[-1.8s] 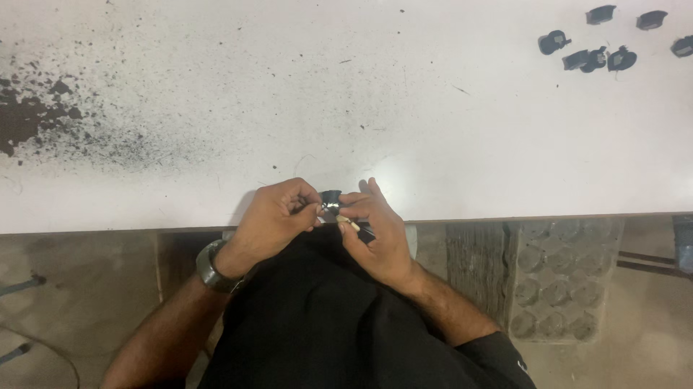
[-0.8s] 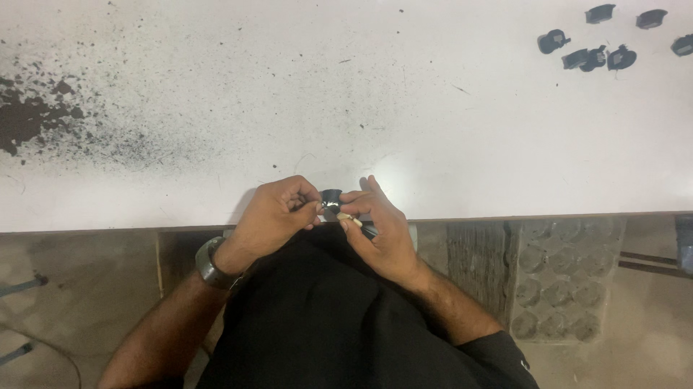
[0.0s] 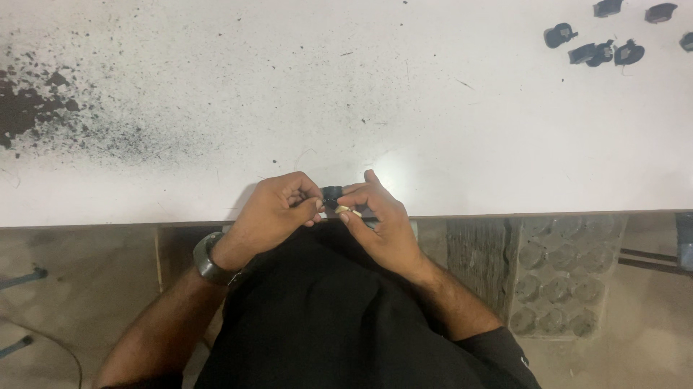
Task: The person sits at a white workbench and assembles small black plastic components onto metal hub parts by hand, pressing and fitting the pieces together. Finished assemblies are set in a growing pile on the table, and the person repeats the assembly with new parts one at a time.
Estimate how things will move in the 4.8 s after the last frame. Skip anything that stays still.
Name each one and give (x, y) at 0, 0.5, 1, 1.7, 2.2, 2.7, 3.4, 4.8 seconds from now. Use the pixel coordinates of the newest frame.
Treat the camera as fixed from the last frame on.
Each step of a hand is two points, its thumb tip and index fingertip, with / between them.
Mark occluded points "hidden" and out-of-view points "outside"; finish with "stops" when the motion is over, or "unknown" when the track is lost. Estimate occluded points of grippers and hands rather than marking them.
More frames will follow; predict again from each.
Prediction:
right hand: (344, 214)/(343, 205) (348, 214)/(347, 206) (345, 216)/(345, 204) (345, 212)/(341, 202) (350, 211)/(349, 199) (351, 214)/(353, 204) (346, 221)/(348, 218) (344, 219)/(348, 211)

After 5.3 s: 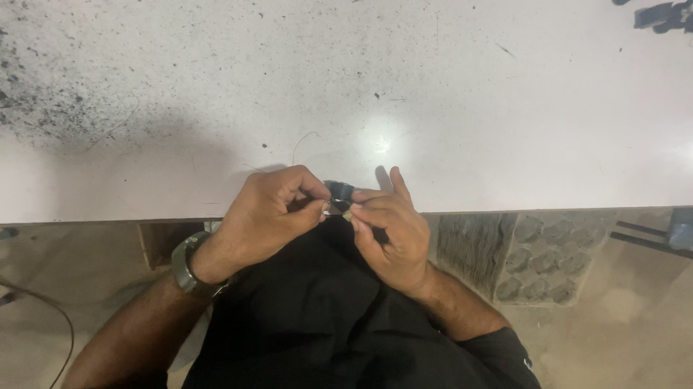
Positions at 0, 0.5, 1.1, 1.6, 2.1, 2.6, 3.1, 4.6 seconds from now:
small blade with taped handle: (348, 215) (347, 212) (369, 201) (409, 145) (519, 76) (211, 269) (379, 156) (369, 163)
black plastic coil bobbin: (340, 192) (341, 191) (343, 190) (341, 185) (467, 101) (632, 9) stops
black plastic coil bobbin: hidden hidden hidden outside outside outside outside (295, 168)
black plastic coil bobbin: hidden hidden hidden outside outside outside (173, 12) (273, 93)
left hand: (327, 207)/(324, 203) (327, 207)/(326, 202) (326, 205)/(322, 202) (306, 208)/(309, 192) (127, 185)/(120, 162) outside (228, 85)/outside (288, 192)/(304, 168)
right hand: (355, 219)/(357, 213) (352, 219)/(355, 216) (372, 210)/(366, 208) (385, 188)/(397, 160) (451, 126)/(494, 95) (239, 271)/(228, 275) (384, 181)/(378, 175) (369, 192)/(364, 173)

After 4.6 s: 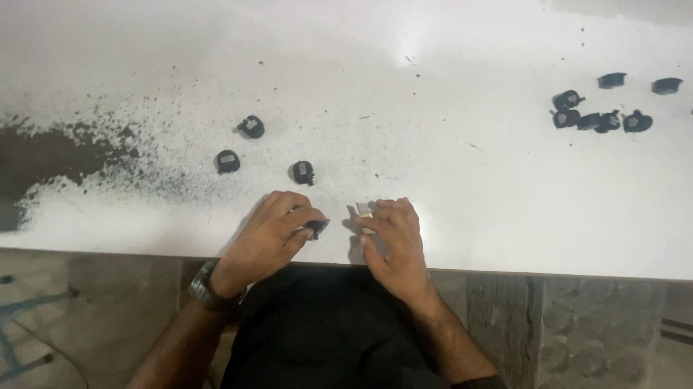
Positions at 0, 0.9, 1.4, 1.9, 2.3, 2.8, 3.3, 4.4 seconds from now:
small blade with taped handle: (365, 216) (364, 222) (357, 256) (354, 258) (352, 253) (347, 251) (372, 226) (356, 226)
black plastic coil bobbin: (315, 227) (348, 237) (348, 239) (348, 239) (345, 236) (344, 236) (345, 230) (342, 242)
left hand: (306, 235)/(318, 217) (331, 247)/(335, 235) (335, 247)/(334, 239) (340, 250)/(339, 243) (336, 242)/(333, 238) (334, 243)/(334, 238) (332, 242)/(328, 223) (333, 242)/(330, 234)
right hand: (366, 239)/(361, 223) (345, 248)/(360, 232) (353, 258)/(357, 252) (352, 260)/(355, 254) (354, 261)/(357, 258) (351, 256)/(350, 257) (360, 249)/(363, 234) (343, 258)/(350, 236)

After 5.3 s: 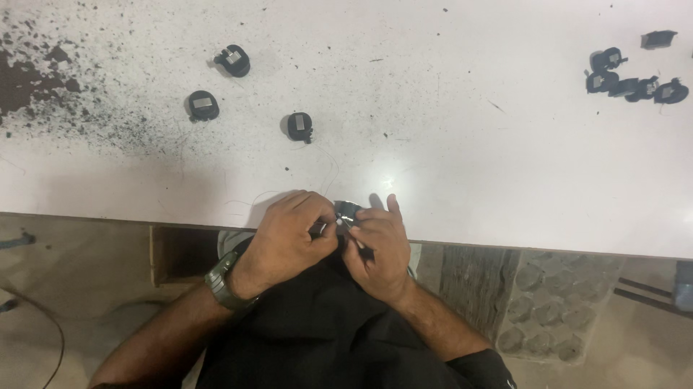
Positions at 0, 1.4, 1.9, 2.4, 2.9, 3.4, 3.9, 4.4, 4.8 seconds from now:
small blade with taped handle: (352, 231) (365, 193) (367, 217) (353, 232) (355, 234) (343, 221) (370, 185) stops
black plastic coil bobbin: (346, 212) (430, 172) stops
black plastic coil bobbin: (300, 126) (352, 208) (343, 204) (342, 205) (343, 205) (340, 203) (344, 203) stops
left hand: (332, 227)/(327, 221) (331, 229)/(353, 205) (331, 220)/(331, 210) (331, 221)/(329, 217) (332, 216)/(330, 210) (330, 217)/(331, 207) (322, 206)/(330, 181) (332, 219)/(334, 209) (330, 210)/(330, 202)
right hand: (349, 236)/(355, 232) (345, 224)/(360, 204) (359, 231)/(361, 224) (347, 230)/(350, 225) (349, 229)/(353, 224) (348, 226)/(344, 225) (351, 218)/(360, 194) stops

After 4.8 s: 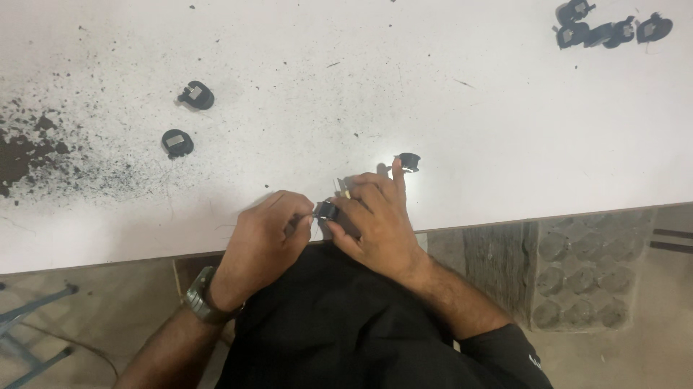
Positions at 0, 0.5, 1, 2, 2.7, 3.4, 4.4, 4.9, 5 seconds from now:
small blade with taped handle: (344, 189) (339, 237) (365, 192) (357, 204) (345, 239) (335, 234) (350, 197) (351, 198) (355, 220)
black plastic coil bobbin: (326, 211) (321, 214) (372, 151) stops
black plastic coil bobbin: (177, 143) (177, 143) (177, 143) (333, 217) stops
left hand: (309, 218)/(306, 211) (316, 227)/(306, 224) (205, 152)/(152, 138) (320, 235)/(318, 222) (329, 235)/(325, 232) (320, 230)/(318, 226) (317, 235)/(316, 227) (314, 229)/(306, 226) (316, 230)/(307, 229)
right hand: (331, 227)/(334, 201) (334, 235)/(334, 229) (370, 203)/(372, 195) (341, 232)/(345, 215) (341, 240)/(342, 235) (340, 238)/(336, 241) (334, 230)/(341, 209) (339, 234)/(343, 210) (344, 237)/(342, 223)

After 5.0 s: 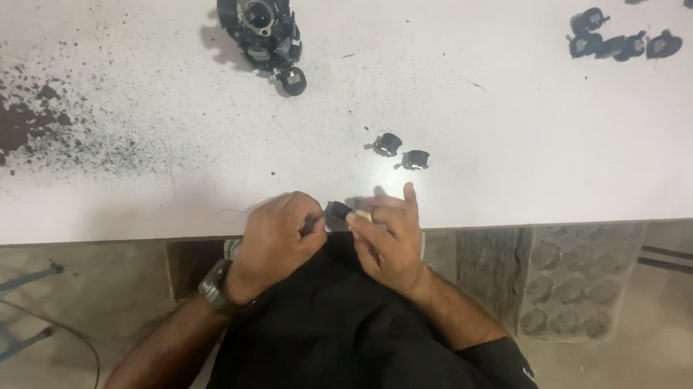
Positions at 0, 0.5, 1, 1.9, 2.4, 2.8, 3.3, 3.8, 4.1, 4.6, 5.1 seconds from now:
small blade with taped handle: (362, 213) (350, 238) (372, 229) (345, 184) (352, 184) (346, 233) (344, 232) (339, 232) (341, 232) (326, 219) (348, 182)
black plastic coil bobbin: (338, 212) (339, 214) (357, 192) (391, 161) stops
black plastic coil bobbin: (291, 81) (291, 81) (291, 81) (327, 205) stops
left hand: (322, 221)/(312, 219) (325, 227)/(318, 222) (326, 194)/(313, 185) (323, 225)/(318, 199) (315, 226)/(316, 214) (318, 221)/(317, 213) (316, 219)/(315, 213) (319, 219)/(316, 217) (312, 218)/(312, 211) (309, 221)/(310, 214) (300, 213)/(319, 179)
right hand: (349, 230)/(349, 215) (346, 239)/(347, 231) (360, 212)/(361, 206) (338, 220)/(333, 194) (333, 220)/(343, 199) (344, 234)/(348, 226) (336, 231)/(337, 221) (332, 228)/(333, 222) (336, 229)/(337, 225) (332, 225)/(325, 224) (330, 219)/(337, 193)

